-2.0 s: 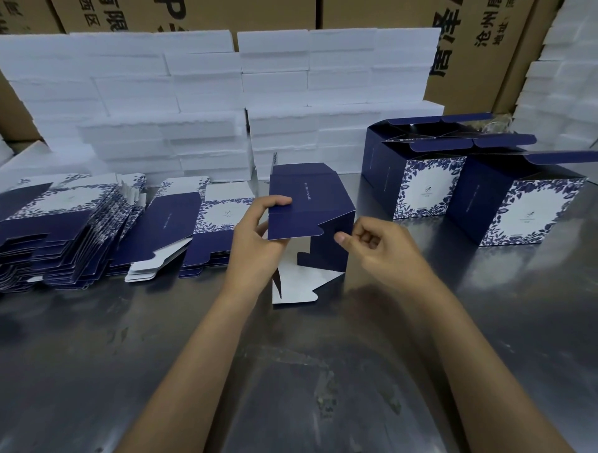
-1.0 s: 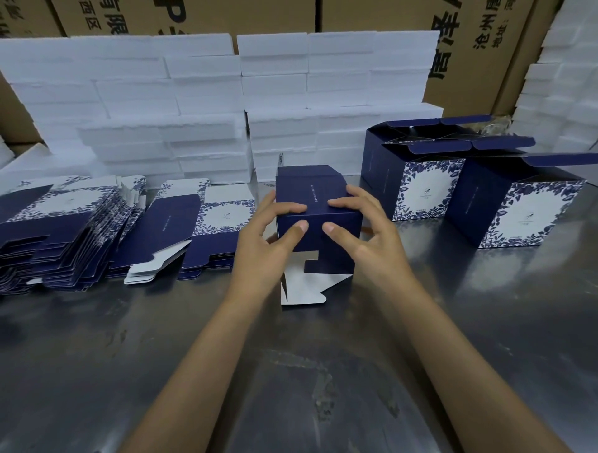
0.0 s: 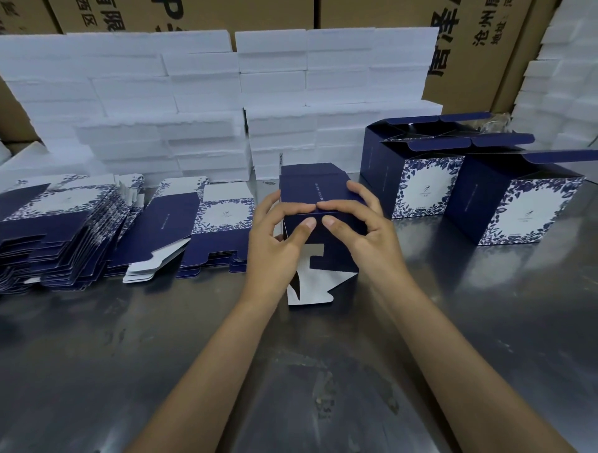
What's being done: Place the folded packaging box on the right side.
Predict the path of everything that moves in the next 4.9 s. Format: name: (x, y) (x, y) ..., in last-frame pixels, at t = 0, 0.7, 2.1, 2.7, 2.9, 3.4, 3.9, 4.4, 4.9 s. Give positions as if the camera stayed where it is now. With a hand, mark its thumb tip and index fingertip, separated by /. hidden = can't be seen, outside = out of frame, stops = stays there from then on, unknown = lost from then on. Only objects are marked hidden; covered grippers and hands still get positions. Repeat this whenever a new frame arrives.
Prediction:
navy floral packaging box: (318, 232) (320, 230) (297, 219) (319, 227) (324, 230) (323, 231) (321, 230) (323, 227) (316, 223)
left hand: (310, 220)/(313, 207) (303, 219)/(309, 205) (277, 209)/(258, 178) (314, 234)/(310, 202) (318, 235)/(314, 208) (315, 228)/(317, 211) (300, 225)/(311, 217) (321, 255)/(316, 233) (320, 254)/(307, 233)
right hand: (324, 219)/(322, 204) (337, 217)/(334, 204) (318, 241)/(324, 196) (355, 236)/(345, 207) (333, 236)/(331, 212) (330, 230)/(327, 211) (338, 223)/(334, 211) (344, 225)/(342, 206) (355, 255)/(341, 214)

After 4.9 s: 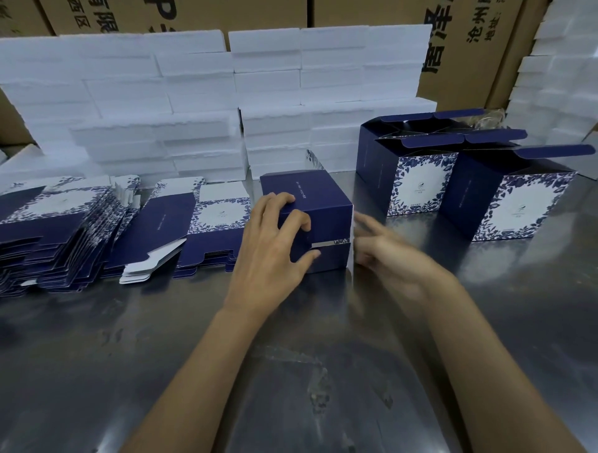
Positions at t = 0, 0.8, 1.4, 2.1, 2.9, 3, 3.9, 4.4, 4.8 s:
navy floral packaging box: (310, 221) (313, 216) (317, 217) (317, 216) (315, 194) (308, 194) (319, 241) (318, 250) (319, 253)
left hand: (315, 252)/(301, 231) (306, 258)/(298, 194) (313, 260)/(304, 194) (316, 257)/(303, 190) (297, 214)/(273, 188) (287, 208)/(257, 178) (281, 214)/(272, 237) (277, 206)/(269, 236) (265, 203)/(258, 229)
right hand: (350, 253)/(336, 212) (318, 229)/(331, 213) (325, 222)/(337, 215) (325, 223)/(337, 217) (373, 209)/(357, 199) (374, 215)/(360, 196) (340, 224)/(343, 176) (340, 232)/(327, 193) (344, 235)/(326, 201)

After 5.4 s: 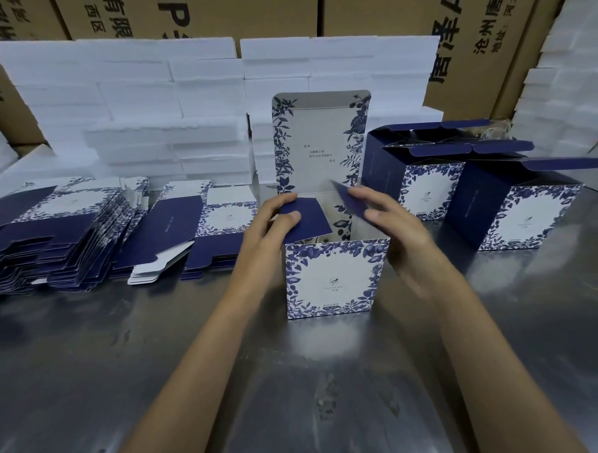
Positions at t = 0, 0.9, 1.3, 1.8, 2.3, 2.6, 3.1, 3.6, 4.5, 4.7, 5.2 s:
navy floral packaging box: (331, 254) (336, 256) (343, 264) (352, 267) (349, 270) (350, 273) (352, 277) (352, 281) (361, 298) (355, 290) (359, 280)
left hand: (296, 214)/(301, 195) (302, 224)/(310, 204) (307, 232)/(315, 215) (315, 227)/(296, 199) (296, 213)/(304, 208) (303, 209)/(318, 198) (317, 204)/(312, 213) (294, 204)/(302, 223) (347, 278)/(344, 257) (341, 268)/(341, 261) (327, 266)/(329, 247)
right hand: (363, 216)/(346, 195) (371, 212)/(364, 210) (373, 209)/(375, 204) (378, 202)/(378, 186) (374, 213)/(376, 210) (364, 205)/(349, 200) (348, 202)/(352, 208) (363, 200)/(376, 216) (358, 278)/(352, 259) (352, 274)/(350, 259) (379, 265)/(372, 237)

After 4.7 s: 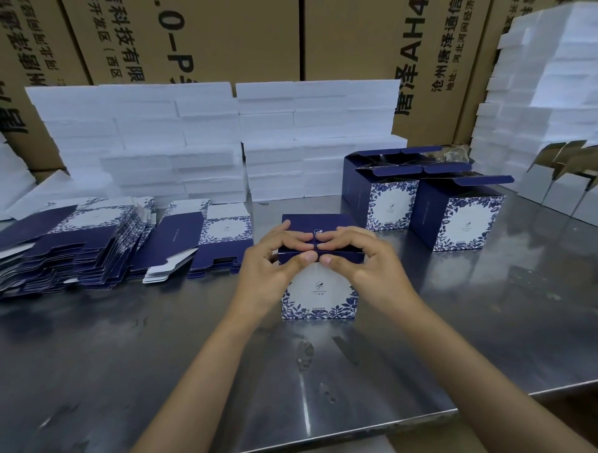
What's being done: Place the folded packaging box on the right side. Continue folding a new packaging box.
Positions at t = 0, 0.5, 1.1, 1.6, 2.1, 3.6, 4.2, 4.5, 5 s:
navy floral packaging box: (319, 267) (322, 262) (358, 250) (405, 226) (405, 214) stops
navy floral packaging box: (199, 237) (199, 237) (199, 237) (199, 237) (199, 237) (200, 238) (208, 223) (213, 215) (281, 205)
left hand: (313, 257)/(312, 250) (303, 256)/(304, 242) (348, 242)/(352, 226) (397, 224)/(402, 205) (396, 215)/(403, 196) (179, 254)/(150, 249) (194, 219)/(138, 196) (200, 212)/(137, 189) (244, 231)/(239, 186)
right hand: (321, 262)/(320, 251) (342, 255)/(335, 234) (378, 261)/(375, 233) (382, 235)/(415, 203) (388, 225)/(415, 194) (234, 254)/(244, 249) (254, 247)/(245, 235) (260, 242)/(255, 231) (324, 223)/(303, 234)

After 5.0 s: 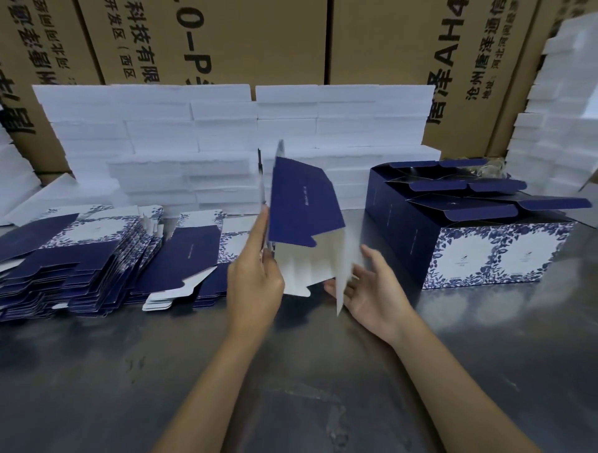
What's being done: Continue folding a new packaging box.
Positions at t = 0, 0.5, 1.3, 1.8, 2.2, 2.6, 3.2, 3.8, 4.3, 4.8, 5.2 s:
navy floral packaging box: (305, 224) (314, 255) (315, 264) (310, 286) (325, 269) (334, 239) (312, 250) (327, 260) (321, 258) (317, 262) (316, 259)
left hand: (263, 256)/(260, 203) (314, 299)/(322, 266) (269, 255)/(268, 253) (247, 240)/(250, 249) (264, 249)/(283, 265) (303, 268)/(268, 236) (289, 278)/(274, 232) (315, 259)/(307, 252) (317, 255)/(307, 254) (310, 256)/(320, 237) (298, 261)/(313, 235)
right hand: (356, 248)/(329, 258) (348, 272)/(338, 269) (360, 269)/(351, 267) (360, 258)/(345, 267) (379, 243)/(362, 253) (390, 237)/(368, 241) (356, 274)/(353, 244) (337, 287)/(345, 239) (330, 269)/(336, 262) (329, 288)/(346, 277) (336, 291)/(366, 308)

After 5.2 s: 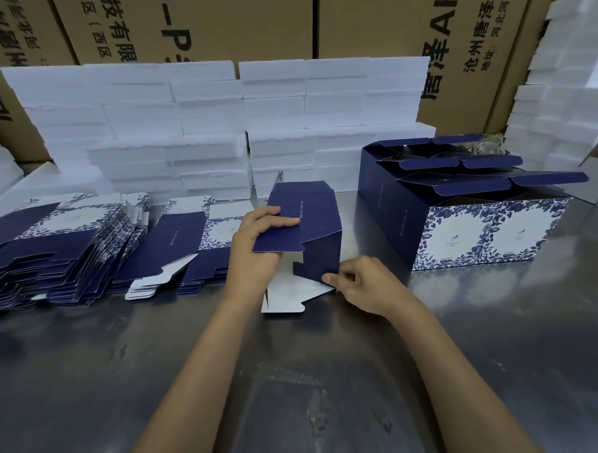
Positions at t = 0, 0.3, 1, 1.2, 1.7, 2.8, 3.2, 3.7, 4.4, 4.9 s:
navy floral packaging box: (301, 243) (302, 245) (300, 247) (301, 248) (310, 249) (312, 253) (314, 251) (298, 217) (309, 240) (310, 243)
left hand: (282, 246)/(296, 217) (283, 247)/(297, 220) (284, 250)/(296, 224) (279, 253)/(298, 224) (319, 278)/(310, 219) (302, 243)/(308, 229) (297, 246)/(302, 225) (272, 245)/(267, 231) (307, 267)/(291, 292) (305, 245)/(302, 219)
right hand: (324, 275)/(353, 292) (324, 270)/(359, 285) (325, 247)/(356, 269) (336, 235)/(350, 254) (320, 242)/(323, 220) (317, 242)/(316, 228) (328, 241)/(326, 218) (343, 217)/(335, 204) (330, 243)/(325, 219) (336, 268)/(320, 222)

